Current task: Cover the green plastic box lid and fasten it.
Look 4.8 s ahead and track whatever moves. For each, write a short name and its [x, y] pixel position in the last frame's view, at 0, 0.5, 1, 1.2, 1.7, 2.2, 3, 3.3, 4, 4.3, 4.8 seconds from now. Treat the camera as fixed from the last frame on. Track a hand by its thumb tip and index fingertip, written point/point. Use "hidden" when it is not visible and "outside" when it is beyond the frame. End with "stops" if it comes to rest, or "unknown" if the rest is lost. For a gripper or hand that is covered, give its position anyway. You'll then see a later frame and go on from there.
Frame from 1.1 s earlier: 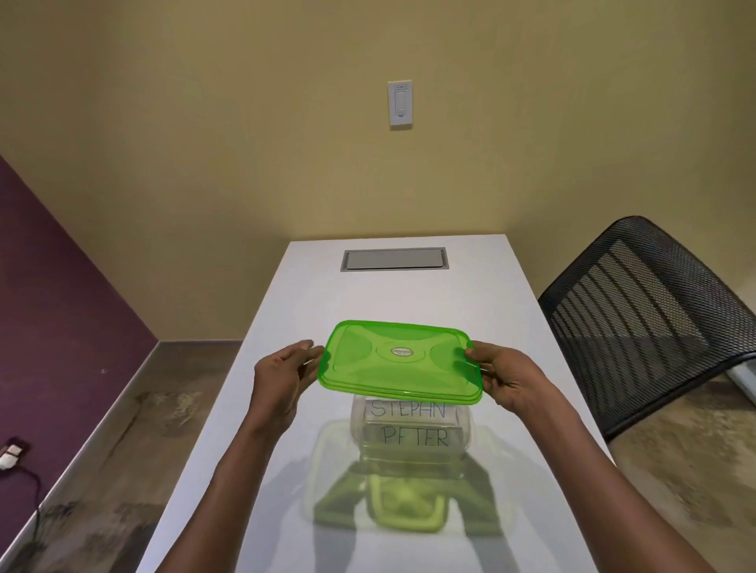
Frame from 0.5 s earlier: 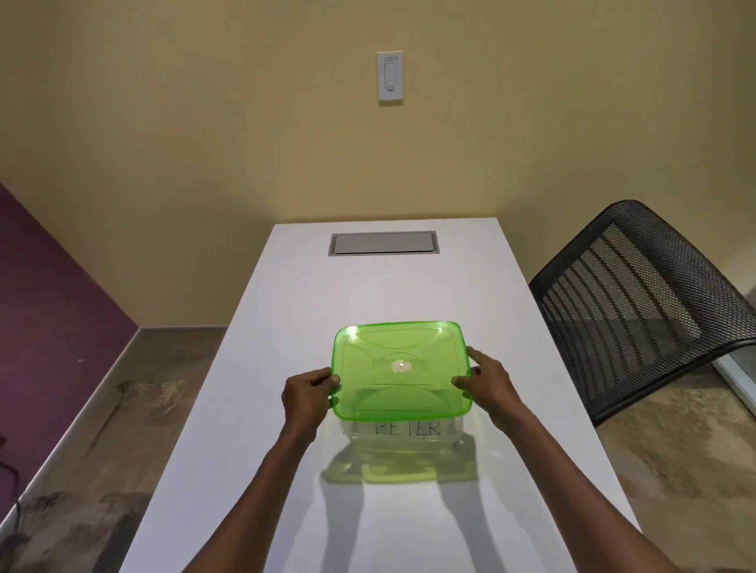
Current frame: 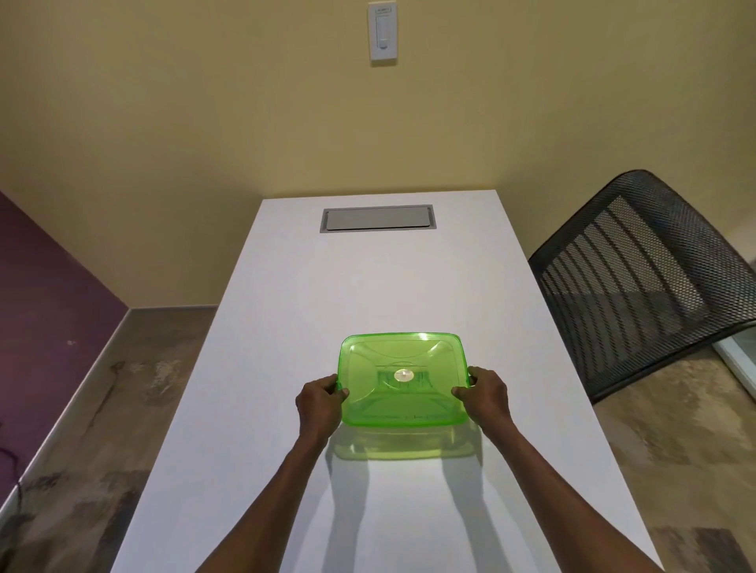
left hand: [346, 392]/[346, 388] [340, 391]/[342, 389] [340, 388]/[341, 380] [341, 387]/[344, 380] [342, 384]/[338, 371] [341, 387]/[338, 378] [345, 401]/[341, 405] [370, 379]/[350, 356] [427, 402]/[417, 361] [428, 400]/[413, 359] [400, 395]/[352, 350]
right hand: [453, 394]/[462, 391] [447, 395]/[455, 393] [447, 390]/[454, 387] [447, 388]/[453, 384] [446, 386]/[451, 373] [452, 412]/[459, 370] [450, 412]/[459, 379] [450, 368]/[464, 381] [437, 341]/[452, 346] [439, 342]/[446, 343] [351, 334]/[359, 338]

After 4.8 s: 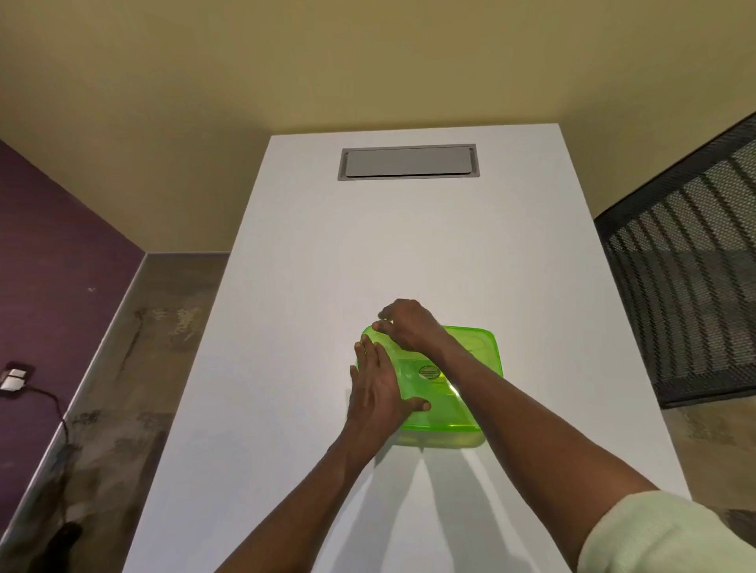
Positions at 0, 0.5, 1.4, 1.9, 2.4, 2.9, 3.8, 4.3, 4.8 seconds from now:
left hand: [431, 402]/[374, 341] [431, 401]/[374, 343] [427, 401]/[379, 338] [366, 403]/[367, 402] [363, 404]/[359, 400] [372, 404]/[358, 379] [469, 422]/[451, 373] [429, 372]/[408, 336] [415, 378]/[397, 342]
right hand: [374, 323]/[383, 324] [368, 330]/[387, 325] [377, 330]/[383, 318] [370, 413]/[378, 398] [372, 394]/[376, 379] [426, 407]/[426, 408] [490, 420]/[500, 392] [455, 370]/[479, 336] [434, 372]/[460, 337]

